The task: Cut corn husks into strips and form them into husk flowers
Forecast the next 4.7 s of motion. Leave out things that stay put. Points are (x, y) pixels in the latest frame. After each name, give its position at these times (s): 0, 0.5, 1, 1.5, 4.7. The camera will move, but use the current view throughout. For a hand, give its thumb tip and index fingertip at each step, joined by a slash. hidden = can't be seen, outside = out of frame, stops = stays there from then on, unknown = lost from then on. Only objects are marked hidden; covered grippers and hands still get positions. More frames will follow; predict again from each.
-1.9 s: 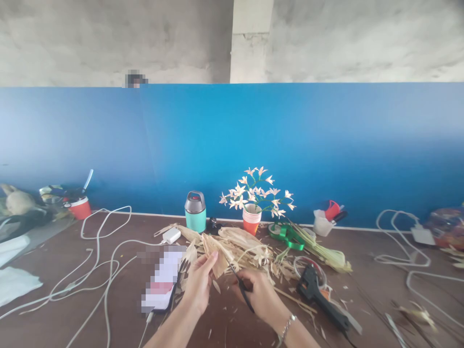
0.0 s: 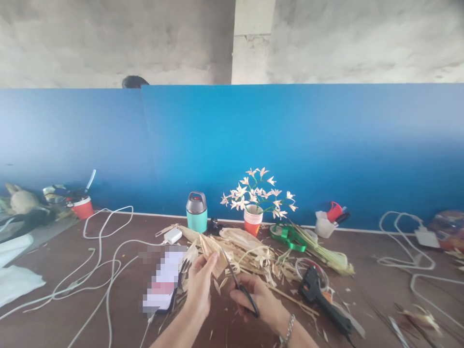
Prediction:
black-handled scissors: (238, 283) (236, 283) (236, 283) (238, 282) (244, 293)
right hand: (228, 292)/(232, 293) (226, 291)/(230, 293) (226, 291)/(231, 294) (226, 295)/(235, 295) (240, 304)/(239, 307)

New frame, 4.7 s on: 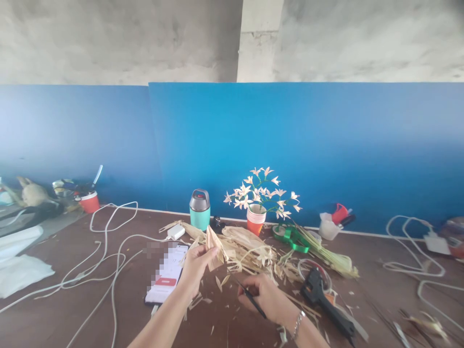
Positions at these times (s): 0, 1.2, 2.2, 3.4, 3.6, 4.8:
right hand: (241, 302)/(240, 305) (241, 300)/(242, 304) (241, 297)/(239, 301) (242, 296)/(242, 302) (240, 296)/(241, 299) (239, 292)/(238, 297)

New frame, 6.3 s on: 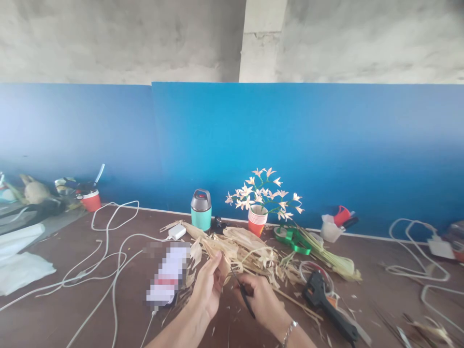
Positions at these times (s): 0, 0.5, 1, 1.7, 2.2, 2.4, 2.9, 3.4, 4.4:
dried corn husk piece: (219, 258) (208, 247) (214, 253) (215, 254) (216, 254) (216, 254) (216, 252) (215, 253) (213, 256)
left hand: (222, 253)/(224, 257) (216, 247)/(215, 247) (221, 251)/(221, 255) stops
right hand: (235, 294)/(237, 300) (233, 300)/(235, 297) (230, 299)/(232, 296) (231, 293)/(234, 295) (230, 295)/(235, 297) (231, 294)/(236, 295) (237, 298)/(238, 299) (239, 301)/(239, 302) (225, 297)/(227, 298)

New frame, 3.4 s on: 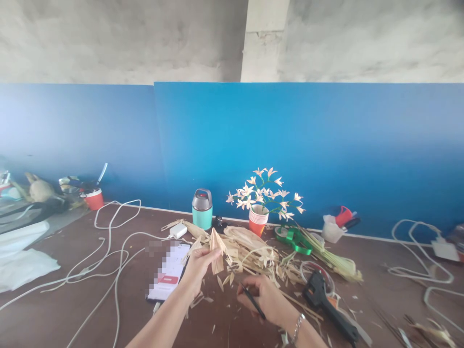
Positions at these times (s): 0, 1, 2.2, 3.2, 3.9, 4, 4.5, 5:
black-handled scissors: (246, 292) (235, 289) (238, 286) (239, 288) (237, 285) (236, 285) (239, 288) (240, 290)
dried corn husk piece: (216, 252) (214, 255) (214, 253) (213, 252) (207, 245) (208, 246) (213, 250) (210, 248)
right hand: (239, 300)/(239, 301) (225, 295)/(228, 296) (229, 295)/(234, 297) (236, 295)/(235, 300) (240, 292)/(237, 298) (240, 293)/(237, 299) (235, 297)/(234, 297) (232, 298)/(232, 299)

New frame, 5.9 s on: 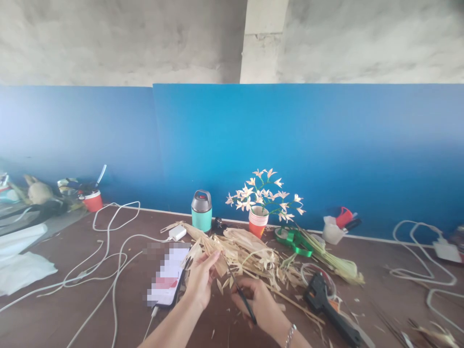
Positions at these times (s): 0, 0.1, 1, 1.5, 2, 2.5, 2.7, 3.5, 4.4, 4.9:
dried corn husk piece: (218, 257) (217, 257) (219, 257) (219, 257) (219, 256) (225, 250) (227, 250) stops
left hand: (221, 252)/(221, 251) (221, 252)/(222, 252) (221, 251)/(222, 255) (222, 251)/(223, 256) (220, 252)/(219, 261) (226, 259)/(223, 263) (227, 261)/(224, 264) (223, 257)/(220, 260) (227, 263)/(219, 253) (226, 262)/(220, 254)

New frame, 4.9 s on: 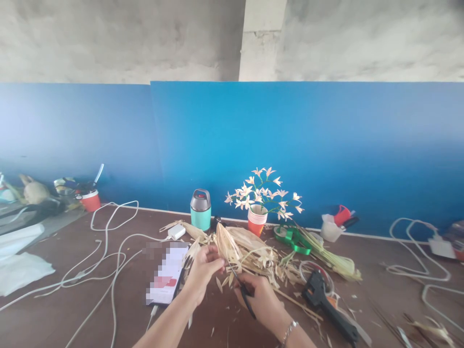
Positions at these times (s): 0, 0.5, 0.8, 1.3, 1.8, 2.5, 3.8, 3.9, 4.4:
dried corn husk piece: (227, 246) (226, 247) (227, 249) (226, 248) (224, 251) (221, 256) (224, 259) stops
left hand: (225, 260)/(220, 253) (223, 254)/(219, 257) (225, 256)/(220, 260) (226, 257)/(219, 261) (224, 253)/(221, 260) (223, 254)/(216, 261) (227, 259)/(224, 263) stops

